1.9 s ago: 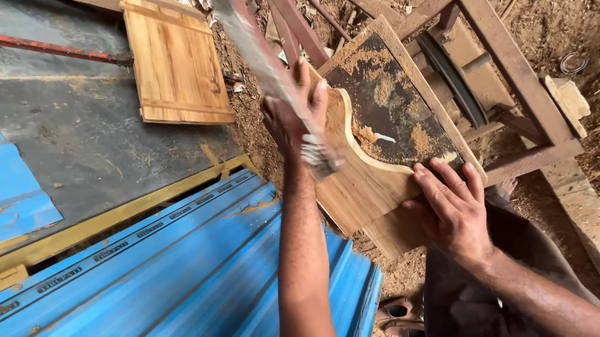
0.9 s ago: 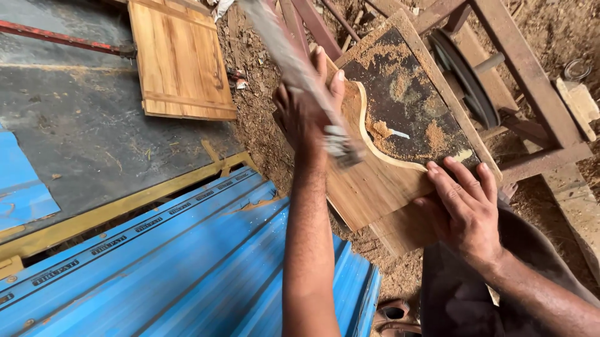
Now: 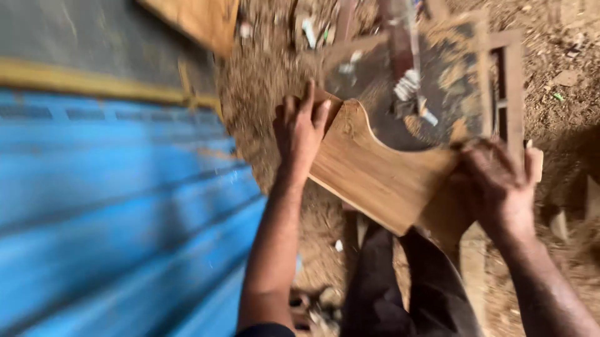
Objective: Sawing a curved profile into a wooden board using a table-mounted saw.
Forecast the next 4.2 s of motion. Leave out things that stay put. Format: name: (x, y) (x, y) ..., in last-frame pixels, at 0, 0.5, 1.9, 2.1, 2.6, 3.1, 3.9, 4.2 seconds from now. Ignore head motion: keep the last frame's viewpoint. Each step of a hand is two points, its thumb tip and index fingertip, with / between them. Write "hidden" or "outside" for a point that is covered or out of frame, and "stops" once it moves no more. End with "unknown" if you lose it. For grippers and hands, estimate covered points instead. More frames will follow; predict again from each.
wooden board with curved cutout and backing plank: (375, 173) (419, 198) (499, 207) (499, 207) (493, 213) (502, 200) (389, 169) (392, 158)
left hand: (325, 107)/(308, 84) (324, 219)/(318, 216) (490, 286)/(495, 272) (485, 281)/(494, 264) (474, 255)/(477, 243) (482, 278)/(477, 262) (309, 160)/(308, 153) (318, 105)/(318, 105)
right hand: (451, 185)/(459, 154) (470, 217)/(487, 193) (515, 182)/(492, 145) (511, 182)/(492, 146) (505, 190)/(486, 154) (540, 192)/(526, 163) (439, 222)/(444, 208) (437, 227)/(455, 161)

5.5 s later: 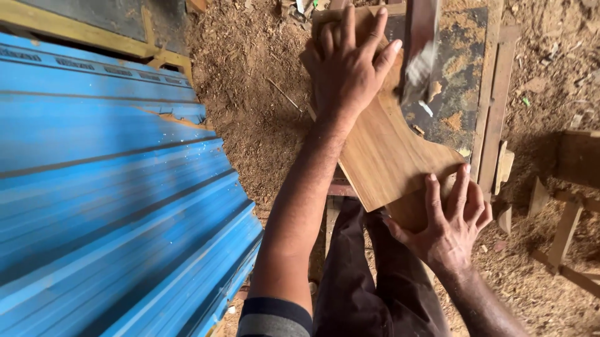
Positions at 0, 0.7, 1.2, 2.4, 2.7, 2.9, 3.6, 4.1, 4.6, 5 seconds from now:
wooden board with curved cutout and backing plank: (380, 145) (382, 144) (376, 146) (375, 135) (376, 135) (377, 133) (379, 142) (377, 140) (365, 141) (376, 132)
left hand: (394, 51)/(377, 11) (382, 57)/(389, 11) (390, 46)/(392, 0) (414, 42)/outside (414, 43)/outside (416, 45)/outside (416, 57)/(416, 9) (416, 41)/outside (353, 28)/(359, 14) (384, 8)/outside
right hand: (387, 227)/(432, 177) (385, 232)/(431, 181) (381, 228)/(429, 181) (365, 223)/(420, 186) (364, 222)/(420, 184) (363, 221)/(420, 185) (367, 224)/(422, 188) (410, 196)/(448, 159) stops

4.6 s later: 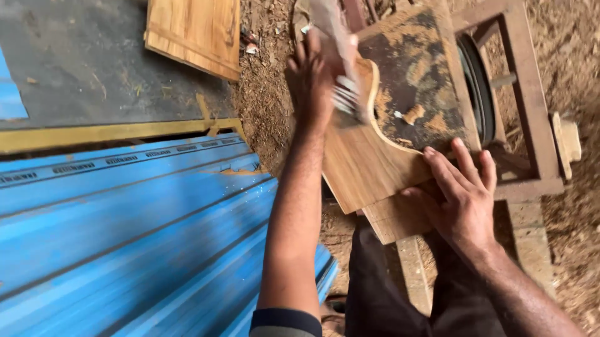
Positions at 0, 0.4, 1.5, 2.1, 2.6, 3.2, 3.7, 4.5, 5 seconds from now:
wooden board with curved cutout and backing plank: (354, 154) (362, 144) (356, 139) (361, 153) (358, 150) (362, 147) (372, 133) (386, 128) (380, 124)
left hand: (324, 61)/(323, 49) (342, 36)/(327, 2) unknown
right hand: (407, 193)/(426, 153) (408, 195)/(429, 154) (397, 191)/(423, 152) (407, 196)/(429, 158) (410, 190)/(434, 153) (415, 186)/(439, 150) (412, 185)/(441, 147) (407, 186)/(438, 153) (406, 182)/(439, 148)

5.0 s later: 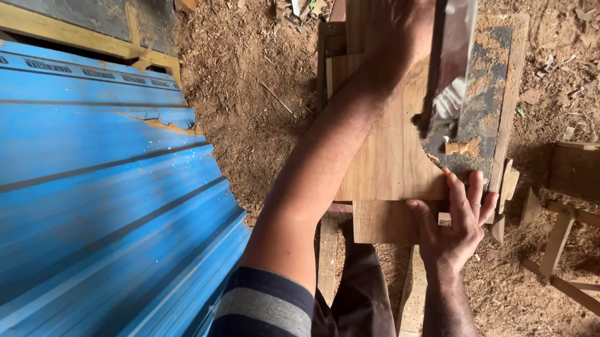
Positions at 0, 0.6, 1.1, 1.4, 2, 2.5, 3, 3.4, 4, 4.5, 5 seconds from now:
wooden board with curved cutout and backing plank: (387, 129) (369, 146) (365, 166) (366, 166) (372, 162) (378, 135) (376, 128) (377, 122) (375, 125) (383, 133) (375, 145)
left hand: (408, 10)/outside (390, 14)/outside (408, 0)/(396, 7) outside outside/(367, 9) (313, 52)/(310, 59) (287, 87)/(286, 92) (276, 78)/(275, 84) (285, 38)/(284, 47) outside outside
right hand: (407, 200)/(448, 173) (408, 208)/(447, 178) (404, 218)/(439, 189) (403, 219)/(437, 189) (411, 219)/(446, 191) (398, 209)/(436, 183) (394, 202)/(432, 174) (394, 194)/(434, 170) (397, 194)/(437, 167) (397, 197)/(439, 173) (402, 201)/(440, 178)

